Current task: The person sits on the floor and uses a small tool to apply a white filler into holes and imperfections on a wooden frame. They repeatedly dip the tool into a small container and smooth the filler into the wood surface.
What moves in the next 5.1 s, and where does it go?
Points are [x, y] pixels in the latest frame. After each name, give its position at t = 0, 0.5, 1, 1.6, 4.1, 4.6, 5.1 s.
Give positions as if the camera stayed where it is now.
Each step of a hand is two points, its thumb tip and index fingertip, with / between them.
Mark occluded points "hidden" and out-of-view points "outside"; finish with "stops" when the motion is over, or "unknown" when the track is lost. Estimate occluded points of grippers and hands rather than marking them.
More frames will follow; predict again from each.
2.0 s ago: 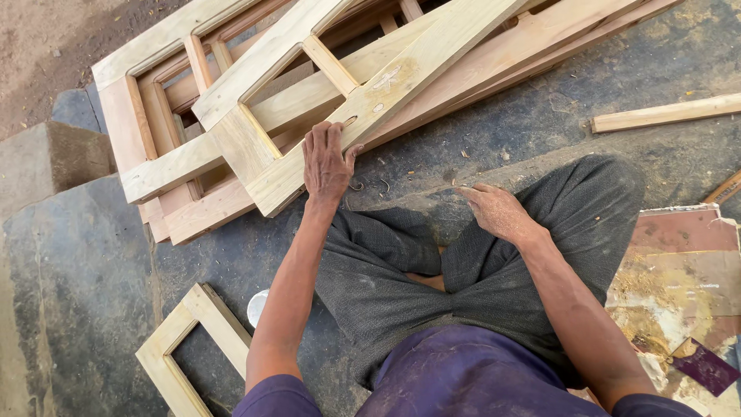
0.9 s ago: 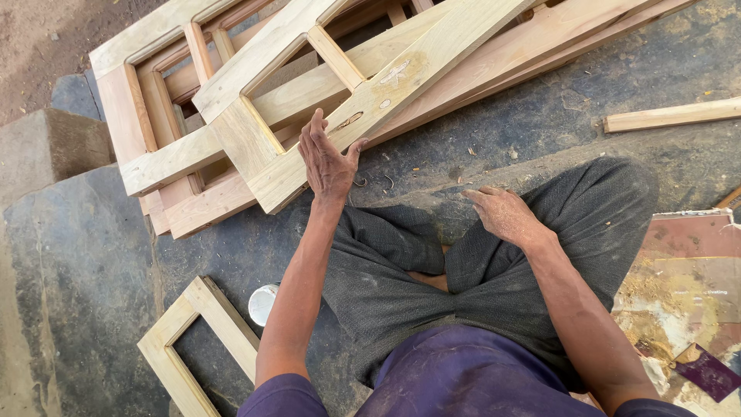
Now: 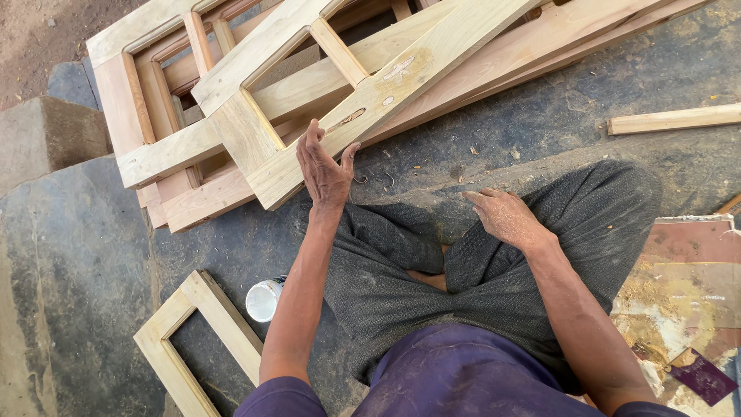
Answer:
small flat metal putty scraper: [459, 195] [456, 195] [459, 198] [458, 195] [685, 385] [724, 396] [687, 369]
left hand: [358, 146]/[315, 121] [358, 147]/[317, 120] [378, 147]/[338, 110] [375, 138]/[346, 111] unknown
right hand: [476, 208]/[468, 193] [474, 208]/[466, 192] [475, 210]/[467, 195] [476, 210]/[466, 194] [673, 393]/[690, 391] [731, 405]/[721, 398] [697, 406]/[690, 383]

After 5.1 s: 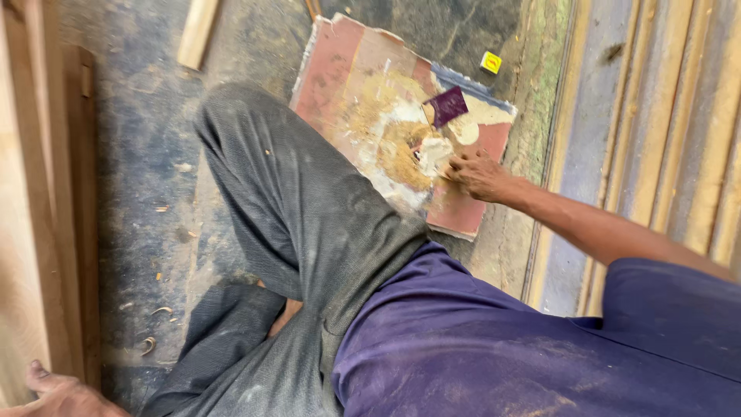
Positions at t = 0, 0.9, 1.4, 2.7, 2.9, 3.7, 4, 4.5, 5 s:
small flat metal putty scraper: [447, 169] [331, 123] [57, 352] outside outside [37, 392] outside [60, 373] [33, 389]
right hand: [471, 179]/[457, 172] [349, 120]/[314, 90] [65, 357]/[15, 347] [9, 338]/[15, 351] outside [18, 393]/[44, 382] outside [51, 362]/[64, 374] [13, 380]/[64, 384]

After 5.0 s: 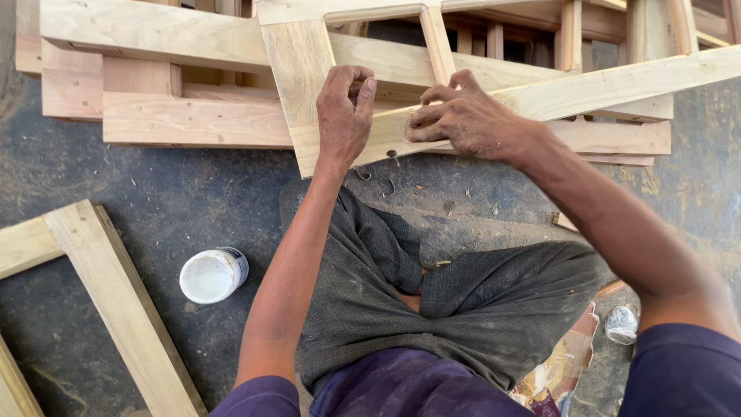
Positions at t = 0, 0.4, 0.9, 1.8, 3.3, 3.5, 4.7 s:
small flat metal putty scraper: [417, 125] [438, 124] [437, 128] [455, 125] hidden hidden [444, 133]
left hand: [372, 79]/[370, 79] [368, 77]/[367, 78] [370, 78]/[368, 80] [372, 78]/[370, 80] [368, 76]/[367, 81] [357, 70]/[362, 77] [349, 66]/[357, 70]
right hand: [442, 125]/[413, 144] [470, 123]/[439, 139] [470, 134]/[434, 133] [489, 134]/[451, 133] [420, 113]/[422, 124] [394, 121]/[395, 134] [459, 157]/[440, 138]

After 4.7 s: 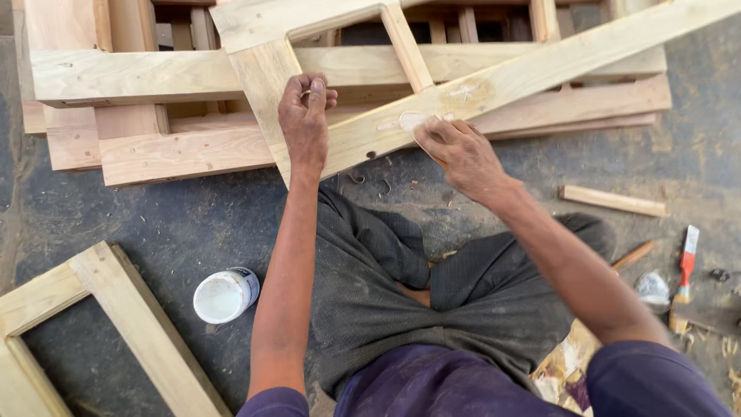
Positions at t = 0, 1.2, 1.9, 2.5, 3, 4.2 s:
small flat metal putty scraper: [424, 127] [450, 126] [378, 134] [409, 118] [422, 124] hidden
right hand: [441, 149]/[420, 132] [487, 117]/[447, 136] [388, 148]/[379, 126] [417, 128]/[413, 131] [420, 132]/[416, 112] [391, 110]/[393, 121]

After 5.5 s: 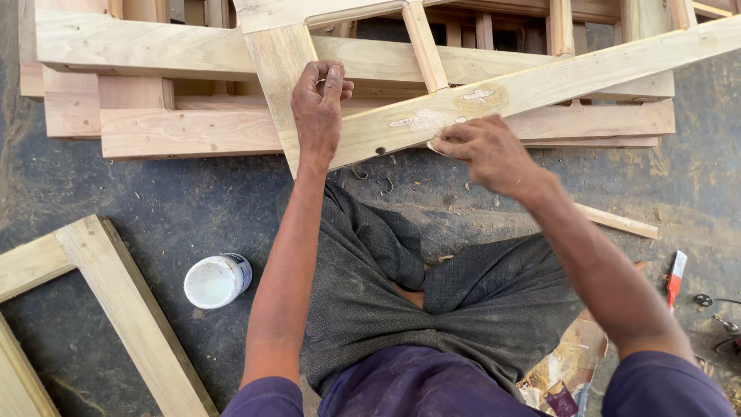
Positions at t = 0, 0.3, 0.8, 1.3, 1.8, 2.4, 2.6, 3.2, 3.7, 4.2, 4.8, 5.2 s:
long pale wooden frame with crossbars: [489, 30] [489, 30] [489, 30] [489, 30] [489, 30] [489, 30] [479, 53] [472, 57] [455, 46] [389, 37] [366, 24] [377, 13]
small flat metal putty scraper: [438, 145] [415, 123] [435, 124] [450, 132] [460, 170] [525, 207] [523, 201] [513, 208] [509, 206] [508, 213] [510, 219] [518, 234]
left hand: [335, 67]/[344, 71] [336, 65]/[344, 71] [337, 67]/[344, 70] [334, 64]/[342, 68] [334, 64]/[343, 68] [392, 97]/[386, 95] [484, 141]/[486, 120] [493, 137]/[519, 87] [465, 145]/[494, 88] [357, 156]/[389, 88] [353, 77]/[324, 55] [370, 71]/[336, 54]
right hand: [465, 143]/[435, 148] [457, 117]/[420, 129] [472, 124]/[436, 140] [483, 127]/[449, 136] [480, 175]/[457, 168] [520, 209]/[520, 190] [521, 204]/[521, 188] [514, 209]/[508, 193] [511, 207]/[507, 191] [512, 213]/[509, 196] [515, 219]/[513, 203] [522, 238]/[519, 219]

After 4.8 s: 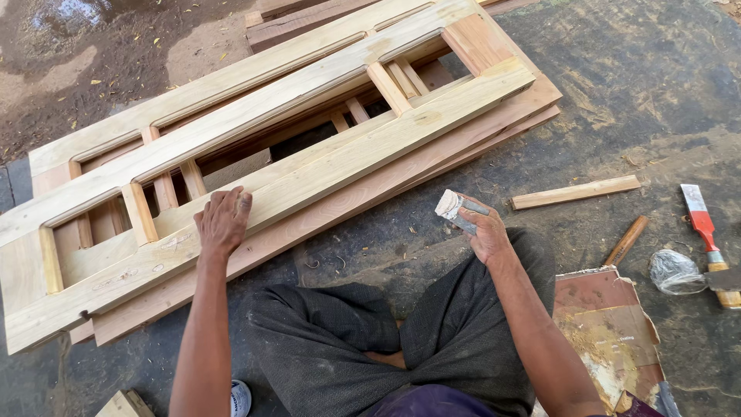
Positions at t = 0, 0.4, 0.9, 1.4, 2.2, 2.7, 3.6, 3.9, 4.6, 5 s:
long pale wooden frame with crossbars: [269, 151] [267, 142] [260, 147] [261, 138] [256, 135] [262, 140] [263, 150] [281, 140] [269, 147] [285, 157]
small flat metal putty scraper: [461, 211] [470, 220] [490, 238] [490, 194] [501, 173] [508, 246] [520, 262] [498, 172] [500, 223] [466, 203]
left hand: [247, 195]/[240, 191] [251, 185]/[239, 187] [248, 195]/[234, 196] [247, 185]/[233, 189] [239, 185]/[229, 190] [240, 187]/[230, 191] [243, 199]/[235, 205] [241, 202]/[229, 209] [256, 199]/[241, 197] [264, 231]/[245, 193]
right hand: [461, 209]/[456, 196] [472, 223]/[466, 206] [502, 246]/[490, 227] [495, 202]/[489, 184] [507, 179]/[505, 160] [520, 251]/[513, 229] [532, 266]/[523, 243] [504, 180]/[500, 161] [508, 231]/[506, 211] [466, 204]/[463, 185]

